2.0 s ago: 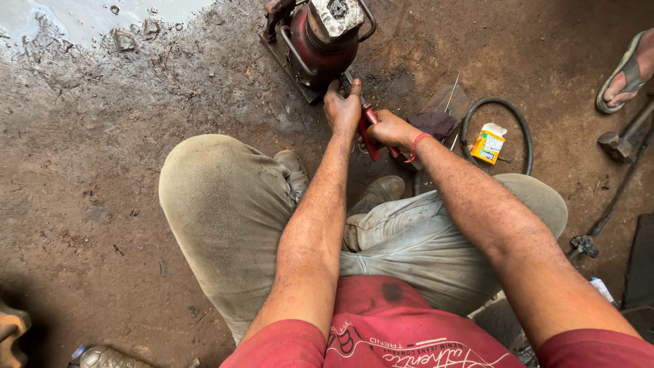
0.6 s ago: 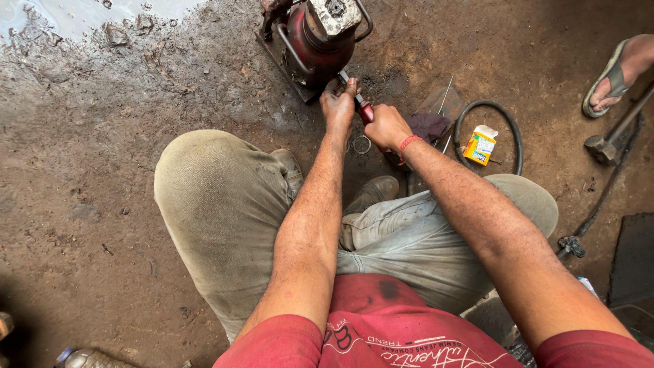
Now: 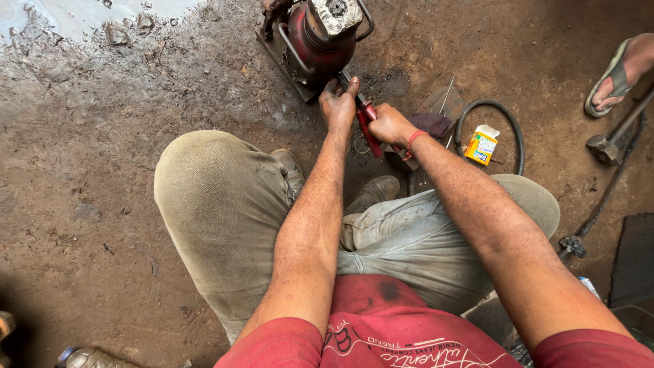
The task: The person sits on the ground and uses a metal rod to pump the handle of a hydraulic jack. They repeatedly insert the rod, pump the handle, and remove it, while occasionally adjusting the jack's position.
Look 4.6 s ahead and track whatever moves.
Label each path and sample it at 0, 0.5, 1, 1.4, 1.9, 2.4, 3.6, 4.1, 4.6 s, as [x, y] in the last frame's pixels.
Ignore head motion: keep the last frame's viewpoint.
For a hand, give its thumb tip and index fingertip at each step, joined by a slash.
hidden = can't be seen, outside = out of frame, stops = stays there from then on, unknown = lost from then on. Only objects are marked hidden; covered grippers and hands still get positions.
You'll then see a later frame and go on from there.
red hydraulic bottle jack: [319, 41] [319, 41] [319, 41] [319, 41] [319, 41] [319, 41] [319, 41] [319, 41] [291, 21]
red-handled cutting pliers: [363, 108] [365, 109] [367, 111] [382, 110] [404, 104] [415, 95] [441, 258] hidden hidden
left hand: [356, 79]/[336, 79] [359, 80]/[340, 81] [361, 82]/[344, 84] [334, 82]/[343, 76] [335, 80]/[341, 79] [330, 82]/[339, 79] [395, 91]/[382, 89] outside outside/[247, 12]
right hand: [372, 128]/[366, 131] [373, 131]/[364, 132] [374, 134]/[363, 132] [385, 138]/[373, 134] [399, 133]/[388, 128] [396, 116]/[390, 117] [411, 247]/[410, 249] [502, 123]/[501, 115] outside

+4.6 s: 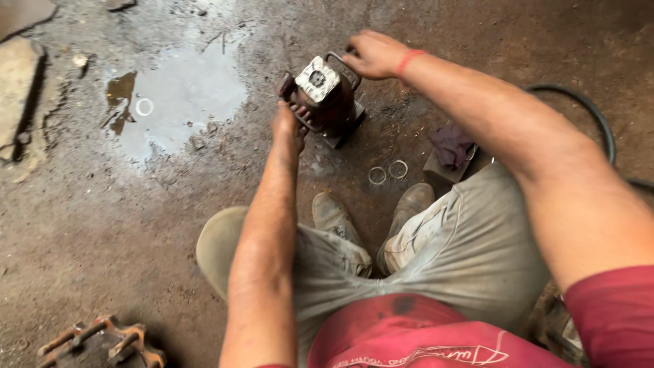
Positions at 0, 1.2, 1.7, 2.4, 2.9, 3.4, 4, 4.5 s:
red hydraulic bottle jack: [325, 99] [352, 107] stops
thick metal rod: [496, 206] [496, 206] [496, 206] [475, 213] [463, 185] [448, 150] [430, 143] [414, 113]
left hand: [282, 101]/[297, 104] [307, 119]/[307, 111] [346, 191]/[341, 181] [357, 194]/[351, 183] [369, 184]/[362, 175] [375, 189]/[368, 180] stops
right hand: [344, 58]/[352, 51] [403, 104]/[403, 99] [458, 211]/[461, 201] [473, 241]/[484, 240] [517, 257]/[517, 258] [490, 197]/[480, 198] [469, 172]/[455, 180] [442, 148]/[447, 153]

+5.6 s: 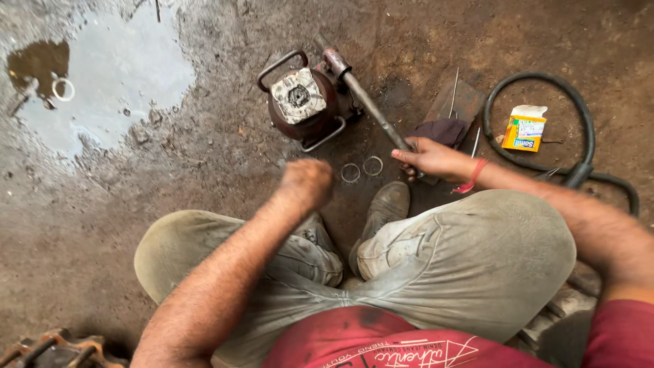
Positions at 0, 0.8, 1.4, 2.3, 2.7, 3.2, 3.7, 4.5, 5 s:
thick metal rod: [367, 103] [346, 83] [355, 87] [356, 86] [338, 65] [338, 65] [360, 67] [343, 93] [361, 89]
left hand: [325, 178]/[313, 178] [300, 135]/[319, 138] [291, 129]/[299, 137] [287, 131]/[317, 145] [330, 147]/[347, 161] [359, 163]/[358, 178] [339, 135]/[331, 145] [317, 147]/[281, 142] [316, 143]/[280, 134]
right hand: [388, 151]/[393, 157] [367, 124]/[370, 128] [353, 147]/[356, 147] [361, 125]/[357, 140] [363, 124]/[358, 95] [357, 124]/[359, 102] [367, 96]/[365, 113] [359, 158]/[365, 160] [372, 150]/[366, 162]

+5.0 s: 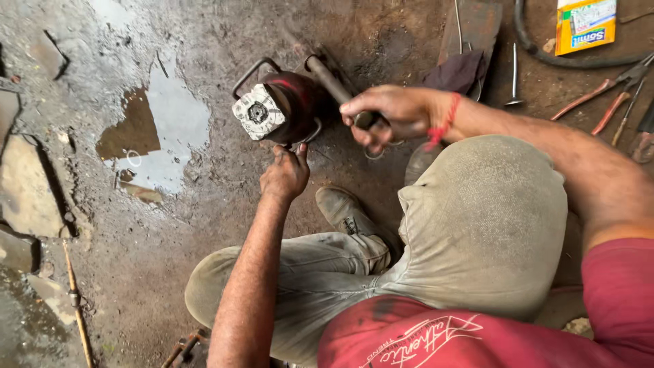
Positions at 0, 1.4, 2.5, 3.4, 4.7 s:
red hydraulic bottle jack: [284, 107] [284, 115] [281, 123] [283, 126] [273, 115]
thick metal rod: [325, 76] [327, 89] [323, 93] [332, 102] [317, 84]
left hand: [303, 148]/[276, 149] [302, 149]/[273, 147] [302, 158]/[277, 153] [302, 161]/[276, 153] [299, 155]/[273, 149]
right hand: [354, 136]/[359, 147] [358, 147]/[368, 150] [361, 164]/[375, 163] [361, 159]/[374, 161] [350, 141]/[364, 154]

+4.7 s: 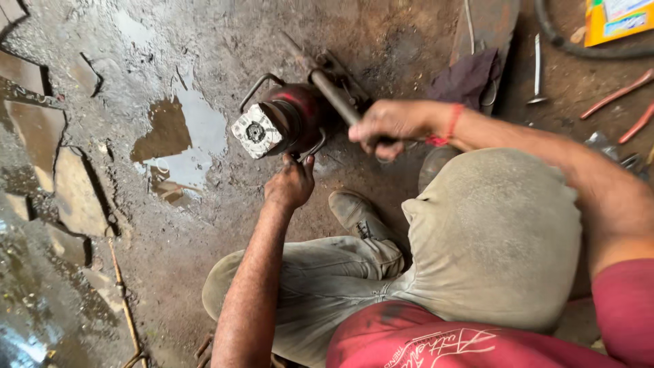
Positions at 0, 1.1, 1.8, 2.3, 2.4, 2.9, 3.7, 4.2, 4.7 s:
red hydraulic bottle jack: [285, 120] [285, 122] [285, 123] [290, 128] [288, 126] [285, 130] [294, 126] [267, 126] [267, 126]
thick metal rod: [327, 87] [326, 90] [333, 91] [325, 91] [326, 86] [341, 106] [334, 114] [340, 103] [334, 93]
left hand: [310, 160]/[285, 153] [311, 162]/[285, 156] [317, 161]/[288, 155] [314, 161]/[289, 156] [314, 162]/[287, 158] [312, 165]/[289, 161] [330, 157]/[316, 154] [349, 172]/[352, 149] [331, 180]/[338, 168]
right hand: [361, 145]/[376, 157] [363, 152]/[380, 162] [365, 161]/[382, 170] [365, 155]/[379, 159] [373, 153]/[391, 151] [380, 154]/[393, 157] [364, 177]/[380, 174] [374, 157]/[380, 147] [372, 149]/[381, 139]

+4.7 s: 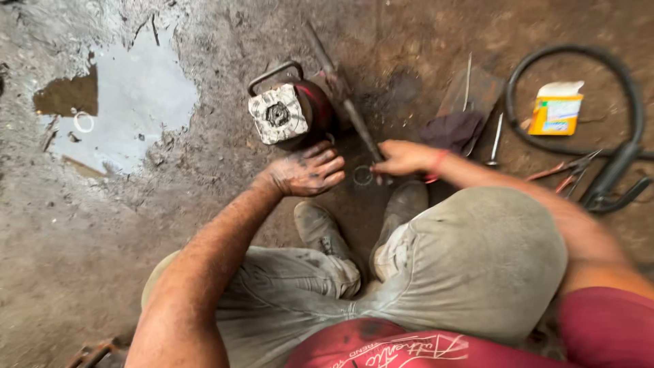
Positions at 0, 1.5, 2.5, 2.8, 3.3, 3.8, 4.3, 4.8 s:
thick metal rod: [345, 100] [345, 97] [340, 71] [332, 74] [334, 76] [346, 82] [358, 94] [351, 100]
purple rag: [451, 132] [451, 132] [451, 132] [451, 132] [494, 106] [528, 128] stops
flat rusty metal block: [465, 112] [465, 112] [465, 112] [465, 112] [482, 80] [502, 88] stops
left hand: [324, 182]/[336, 172] [336, 203]/[327, 201] [370, 117]/[369, 126] [365, 134]/[351, 128] [363, 143]/[359, 144] [367, 110]/[369, 118] [379, 127]/[382, 136] [379, 140]/[385, 146]
right hand: [367, 163]/[374, 157] [369, 155]/[376, 168] [415, 217]/[421, 174] [435, 138]/[431, 123] [482, 149]/[481, 143] [461, 135]/[466, 96] [432, 207]/[425, 182] [417, 176]/[417, 169]

